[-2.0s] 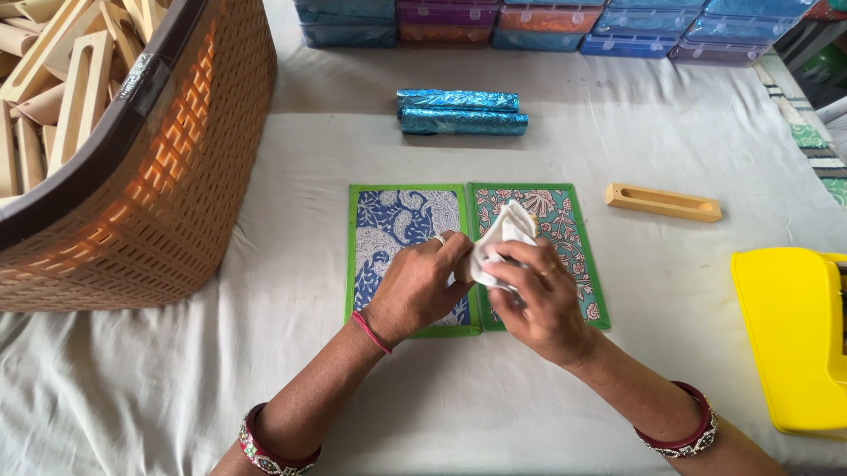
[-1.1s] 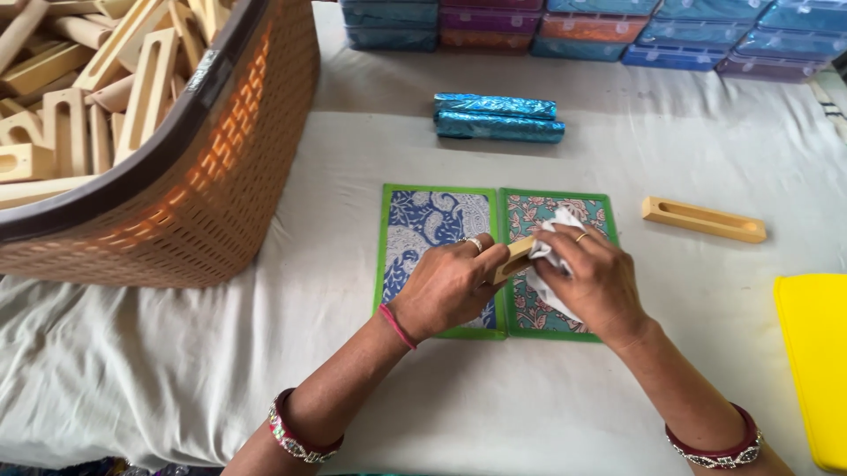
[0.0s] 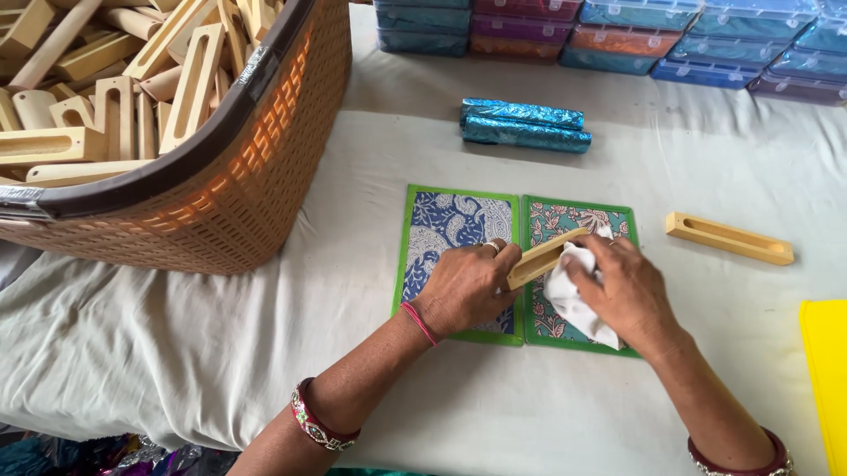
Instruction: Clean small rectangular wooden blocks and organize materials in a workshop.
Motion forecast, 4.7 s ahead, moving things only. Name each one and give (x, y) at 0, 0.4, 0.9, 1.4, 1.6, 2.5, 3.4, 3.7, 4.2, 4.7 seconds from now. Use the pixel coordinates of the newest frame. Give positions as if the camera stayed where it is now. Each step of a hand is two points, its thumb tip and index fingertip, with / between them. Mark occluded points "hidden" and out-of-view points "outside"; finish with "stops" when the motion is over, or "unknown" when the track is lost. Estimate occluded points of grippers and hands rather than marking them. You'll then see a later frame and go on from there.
grooved wooden block: (547, 257) (551, 254) (550, 242) (546, 246) (548, 245) (586, 235) (551, 233) (557, 237) (556, 232) (542, 228)
white cloth: (577, 291) (534, 298) (641, 249) (611, 241) (585, 245) (564, 233) (622, 218) (615, 226) (565, 252) (599, 225)
left hand: (515, 290)/(506, 264) (507, 296)/(505, 268) (519, 267)/(497, 255) (516, 273)/(510, 246) (511, 275)/(509, 248) (514, 260)/(516, 206) (521, 264)/(523, 224) (521, 267)/(535, 229) (519, 271)/(529, 228) (527, 260)/(519, 238)
right hand: (570, 261)/(581, 246) (516, 315)/(522, 293) (638, 222)/(637, 202) (558, 277)/(565, 246) (551, 283)/(550, 251) (531, 284)/(517, 252) (593, 253)/(591, 222) (584, 252)/(590, 228) (556, 276)/(548, 251) (586, 240)/(585, 204)

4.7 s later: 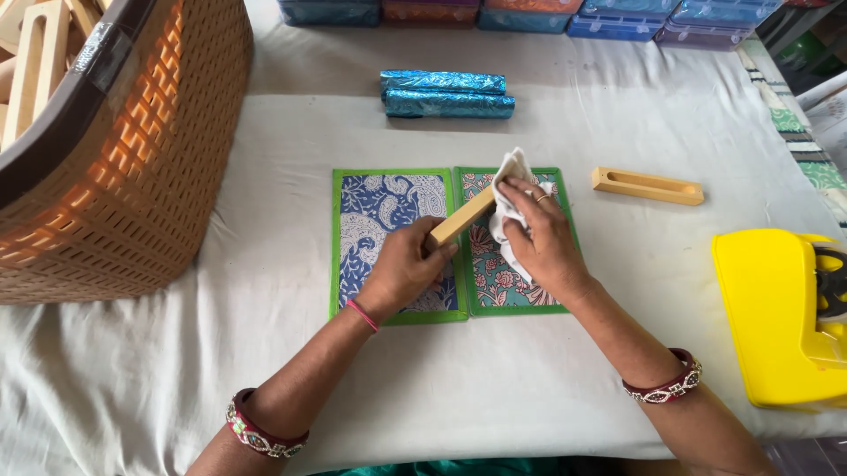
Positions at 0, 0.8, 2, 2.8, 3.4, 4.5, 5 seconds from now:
grooved wooden block: (467, 214) (462, 224) (476, 220) (407, 205) (426, 221) (409, 227) (409, 227)
grooved wooden block: (647, 186) (647, 186) (647, 186) (647, 186) (596, 186) (357, 226) (372, 222)
white cloth: (513, 205) (504, 205) (483, 215) (659, 271) stops
left hand: (457, 248)/(447, 228) (457, 259)/(448, 210) (453, 253)/(455, 235) (381, 208)/(356, 196) (372, 234)/(367, 181) (372, 247)/(364, 209) (374, 249)/(367, 209)
right hand: (511, 219)/(504, 184) (485, 247)/(479, 206) (475, 264)/(460, 222) (642, 198)/(647, 209) (596, 200)/(614, 165) (429, 236)/(419, 198) (427, 238)/(413, 202)

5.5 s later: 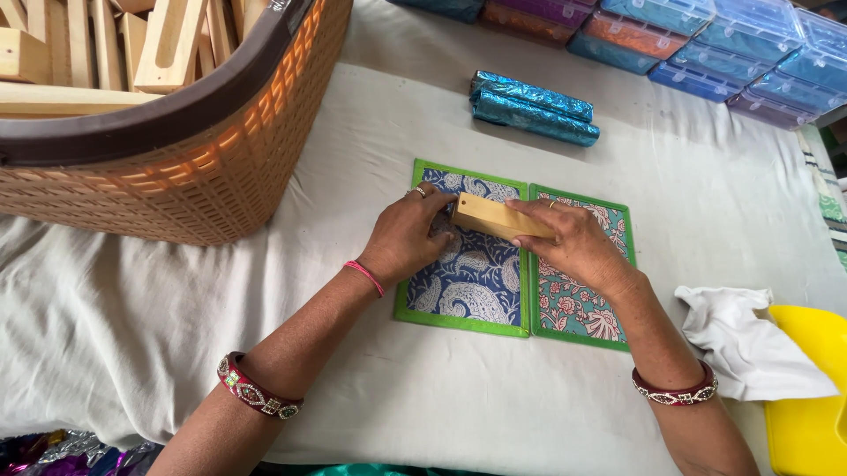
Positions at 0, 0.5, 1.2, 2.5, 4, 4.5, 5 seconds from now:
grooved wooden block: (495, 227) (496, 227) (613, 190) (661, 199) hidden hidden hidden
grooved wooden block: (502, 216) (504, 215) (625, 178) (669, 187) hidden hidden hidden
left hand: (450, 240)/(452, 197) (451, 238)/(453, 194) (454, 232)/(458, 192) (448, 226)/(450, 193) outside outside/(195, 413) (121, 475)/(119, 440)
right hand: (513, 246)/(506, 204) (514, 243)/(507, 203) (622, 206)/(628, 165) (753, 166)/(752, 161) unknown

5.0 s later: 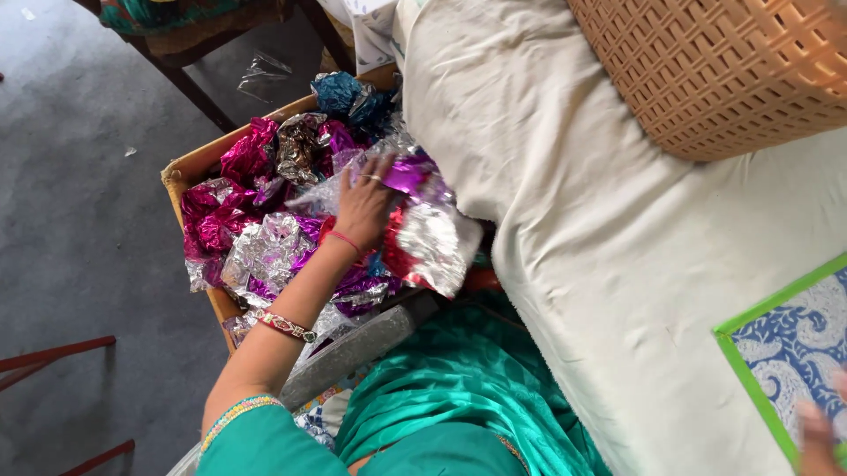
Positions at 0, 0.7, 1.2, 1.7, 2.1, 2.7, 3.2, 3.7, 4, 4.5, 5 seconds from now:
blue and silver foil sheet: hidden hidden hidden hidden (441, 179) (452, 192) (433, 244) (458, 237) (467, 234) (462, 252) (460, 226)
crumpled purple foil: (408, 175) (387, 162) (374, 155) (410, 183) (408, 201) (388, 197) (381, 192) stops
left hand: (398, 202)/(415, 183) (324, 201)/(335, 183) (410, 213)/(395, 188) (383, 245)/(375, 243) (390, 267)/(385, 257) (391, 263)/(391, 251) (368, 241)/(356, 224) (394, 139)/(397, 138) (427, 191)/(439, 177) (421, 183)/(456, 184) (450, 211)/(459, 175)
right hand: (776, 426)/(784, 403) (402, 249)/(393, 196) (420, 277)/(416, 269) (472, 236)/(478, 235) (465, 251)/(470, 241) (475, 219)/(475, 205) (472, 278)/(474, 267) (529, 293)/(535, 276) (505, 295)/(518, 276) (495, 316)/(491, 305) (435, 252)/(451, 228)

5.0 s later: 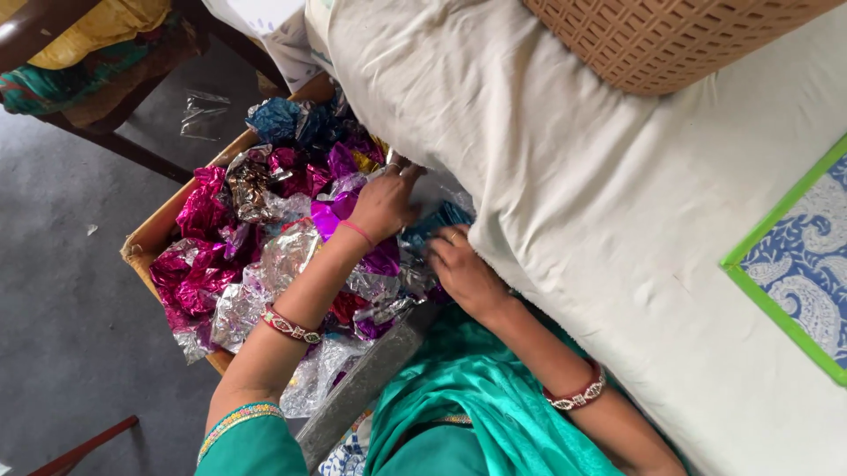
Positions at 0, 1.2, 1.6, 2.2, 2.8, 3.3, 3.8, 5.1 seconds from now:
blue and silver foil sheet: (439, 227) (469, 189) (472, 210) (528, 242) (536, 262) (404, 256) (427, 291) (426, 295)
crumpled purple foil: (355, 231) (364, 241) (349, 210) (325, 191) (316, 179) (281, 186) (308, 203) (308, 203)
left hand: (426, 212)/(424, 172) (493, 259)/(443, 182) (427, 228)/(419, 192) (411, 225)/(398, 200) (396, 211)/(394, 203) (337, 196)/(342, 203) (401, 170)/(396, 178) (432, 177)/(396, 148)
right hand: (422, 263)/(431, 234) (487, 126)/(490, 148) (517, 223)/(518, 211) (588, 251)/(574, 248) (609, 284)/(586, 279) (432, 335)/(423, 322) (425, 304)/(446, 266) (467, 294)/(478, 290)

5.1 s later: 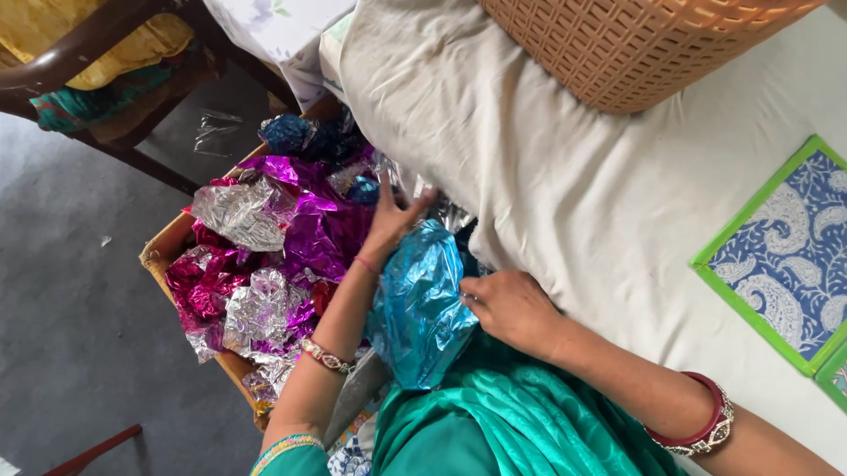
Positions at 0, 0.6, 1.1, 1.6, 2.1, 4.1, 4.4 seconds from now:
blue and silver foil sheet: (421, 304) (435, 334) outside (795, 223) (790, 257) (768, 287) (768, 287)
blue foil sheet: hidden (415, 245) (407, 277) (491, 297) (377, 217) (339, 197) (393, 184)
crumpled purple foil: (318, 218) (321, 217) (283, 216) (278, 190) (290, 161) (257, 131) (309, 113)
crumpled silver foil: (244, 214) (244, 214) (244, 214) (244, 214) (244, 214) (166, 179) (288, 137)
left hand: (425, 193)/(392, 166) (390, 171)/(384, 165) (359, 179)/(358, 173) (390, 241)/(385, 210) (344, 238)/(332, 205) (238, 158)/(196, 181) (378, 175)/(357, 165)
right hand: (459, 303)/(470, 299) (478, 357)/(466, 344) outside outside outside unknown

